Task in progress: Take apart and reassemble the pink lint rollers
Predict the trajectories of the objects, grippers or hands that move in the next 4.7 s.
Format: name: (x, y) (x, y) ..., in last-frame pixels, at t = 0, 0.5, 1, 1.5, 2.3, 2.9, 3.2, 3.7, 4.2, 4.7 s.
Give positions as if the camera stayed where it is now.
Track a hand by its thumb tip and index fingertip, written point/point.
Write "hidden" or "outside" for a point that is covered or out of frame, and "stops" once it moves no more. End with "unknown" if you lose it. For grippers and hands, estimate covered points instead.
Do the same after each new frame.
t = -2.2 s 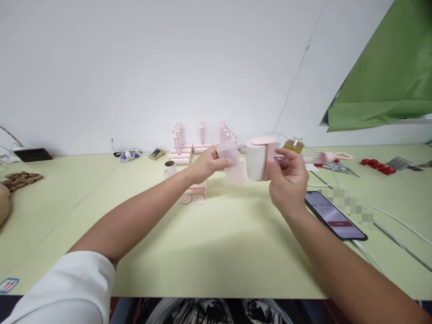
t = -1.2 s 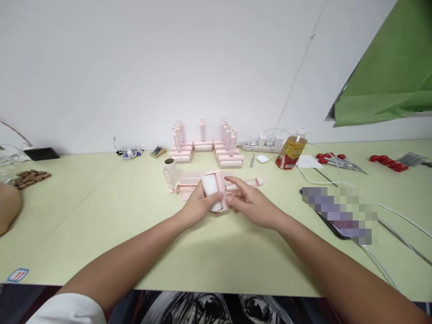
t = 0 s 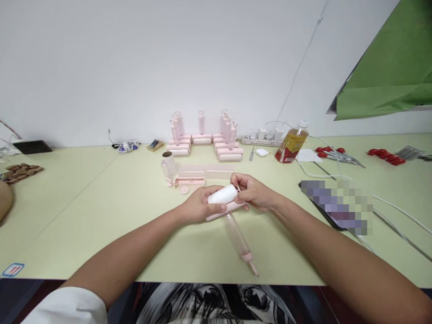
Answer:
white lint roll: (223, 195) (219, 185) (213, 184) (213, 184) (217, 182) (250, 166) (246, 168) stops
pink roller frame: (225, 210) (222, 203) (223, 206) (223, 206) (223, 206) (223, 206) (223, 206) (223, 206) (226, 207) (209, 196)
translucent pink roller handle: (241, 243) (231, 234) (231, 240) (231, 240) (231, 240) (231, 240) (231, 240) (231, 240) (238, 245) (225, 196)
pink round end cap: hidden hidden hidden (194, 183) (197, 182) (208, 186) hidden hidden hidden hidden
left hand: (228, 209)/(233, 193) (218, 195)/(215, 178) (209, 184)/(195, 176) (210, 187)/(193, 179) (208, 175)/(196, 179) (218, 190)/(215, 178) (218, 191)/(223, 189) (238, 194)/(232, 201) (228, 206)/(219, 212) (213, 187)/(214, 187)
right hand: (235, 199)/(238, 186) (233, 192)/(229, 190) (232, 192)/(222, 178) (232, 190)/(223, 178) (229, 192)/(225, 169) (246, 165)/(254, 156) (241, 169)/(246, 161) (249, 167)/(248, 167) (239, 174)/(246, 184) (224, 208)/(220, 201)

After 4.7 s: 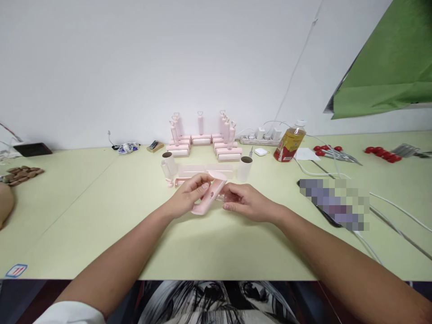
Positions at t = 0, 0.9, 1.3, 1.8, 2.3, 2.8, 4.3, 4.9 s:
pink roller frame: (209, 195) (177, 167) (227, 180) (224, 184) stops
translucent pink roller handle: (225, 195) (239, 173) (217, 217) (217, 210) (219, 194) (223, 201) (227, 181) (244, 169)
left hand: (213, 187)/(214, 187) (189, 164)/(187, 160) (225, 176)/(224, 179) (219, 183)/(217, 184) (218, 193)/(219, 193) (226, 207)/(218, 204) (218, 183)/(209, 184) (224, 196)/(220, 198)
right hand: (224, 207)/(220, 200) (243, 181)/(243, 181) (223, 223)/(223, 221) (222, 217)/(222, 214) (221, 204)/(218, 201) (218, 199)/(230, 212) (235, 188)/(230, 174) (241, 171)/(245, 172)

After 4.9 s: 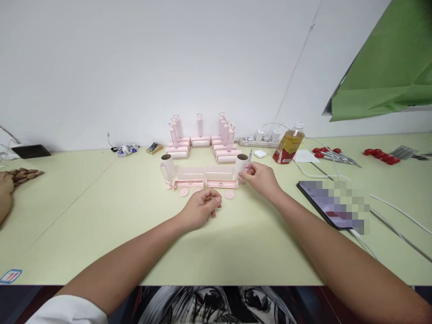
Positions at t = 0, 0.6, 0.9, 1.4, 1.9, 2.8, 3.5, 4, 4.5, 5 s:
left hand: (223, 198)/(220, 201) (226, 213)/(223, 217) (225, 215)/(223, 218) (224, 216)/(223, 219) (221, 218)/(225, 219) (223, 218)/(224, 215) stops
right hand: (241, 173)/(245, 174) (238, 171)/(241, 172) (237, 173)/(241, 175) (246, 179)/(255, 185) (231, 230)/(238, 232) (226, 225)/(235, 225) stops

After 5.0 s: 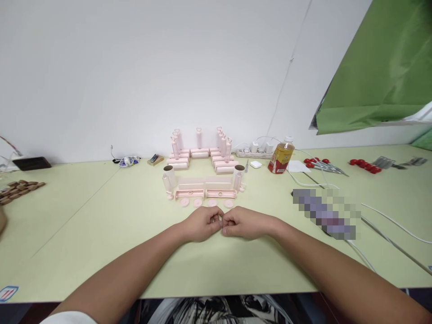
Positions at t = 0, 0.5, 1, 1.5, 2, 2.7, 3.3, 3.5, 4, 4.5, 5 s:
white lint roll: (238, 176) (238, 176) (238, 176) (238, 176) (245, 174) (213, 208) (218, 207) stops
pink round end cap: (228, 203) (228, 203) (228, 203) (228, 203) (228, 203) (228, 202) (231, 203) (231, 189) (224, 196) stops
left hand: (223, 225)/(224, 224) (223, 225)/(224, 224) (223, 225)/(223, 224) (223, 225)/(224, 222) (223, 227)/(225, 223) (224, 216)/(219, 197) (227, 218)/(223, 200) stops
right hand: (227, 233)/(234, 233) (227, 233)/(235, 233) (226, 233)/(234, 233) (252, 172)/(251, 177) (248, 174)/(247, 173) (224, 203)/(225, 207) (228, 207)/(230, 212) (232, 192)/(237, 197) (228, 200)/(228, 200) (228, 204)/(228, 203) (226, 204)/(227, 202)

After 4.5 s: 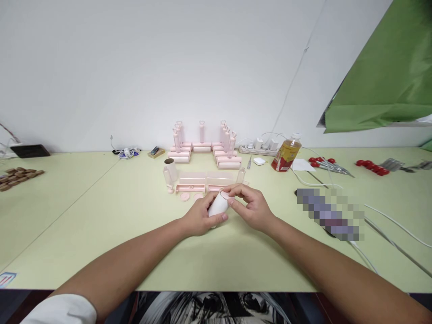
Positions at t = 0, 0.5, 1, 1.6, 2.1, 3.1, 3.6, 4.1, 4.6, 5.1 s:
white lint roll: (218, 205) (218, 205) (218, 204) (217, 203) (217, 204) (215, 211) (212, 201) (203, 192) stops
pink roller frame: (215, 189) (215, 189) (215, 189) (215, 189) (215, 189) (226, 190) (221, 182) (225, 188) (225, 191) (225, 191)
pink round end cap: (225, 194) (223, 194) (226, 194) (222, 191) (223, 193) (216, 192) (207, 183) (192, 179) stops
left hand: (228, 217)/(226, 198) (227, 216)/(225, 196) (228, 216)/(225, 196) (226, 212)/(224, 192) (226, 213)/(223, 194) (220, 206)/(217, 192) (219, 199)/(204, 178) (203, 181)/(196, 179) (198, 178)/(196, 181) (197, 179)/(196, 182)
right hand: (229, 200)/(230, 199) (228, 200)/(228, 198) (227, 200)/(225, 193) (227, 205)/(230, 178) (233, 200)/(238, 179) (241, 200)/(236, 195) (232, 196)/(235, 198) (236, 198)/(238, 200) (220, 215)/(215, 200) (220, 217)/(221, 221)

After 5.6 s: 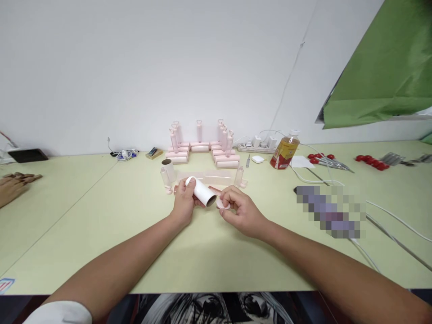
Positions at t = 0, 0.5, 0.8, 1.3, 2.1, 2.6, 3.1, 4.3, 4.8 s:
white lint roll: (202, 192) (208, 191) (208, 191) (208, 190) (207, 189) (206, 187) (197, 185) (210, 196) (206, 192)
pink roller frame: (217, 191) (217, 191) (217, 191) (217, 191) (217, 191) (217, 191) hidden (218, 179) (215, 184)
pink round end cap: (190, 180) (192, 185) (192, 185) (192, 184) (191, 184) (189, 184) (183, 183) (204, 180) (198, 176)
pink round end cap: (221, 203) (225, 195) (223, 196) (224, 194) (225, 194) (221, 191) (211, 186) (215, 212) (213, 208)
left hand: (195, 178)/(194, 182) (202, 182)/(205, 184) (201, 182)/(205, 184) (201, 181)/(204, 183) (202, 182)/(203, 183) (198, 179)/(203, 181) (193, 177)/(200, 181) (211, 190)/(203, 179) (207, 186)/(203, 181)
right hand: (223, 210)/(227, 211) (221, 202)/(223, 185) (221, 203)/(220, 181) (221, 203)/(223, 179) (223, 200)/(225, 181) (223, 198)/(227, 184) (217, 214)/(209, 194) (224, 202)/(226, 200) (221, 205)/(221, 208)

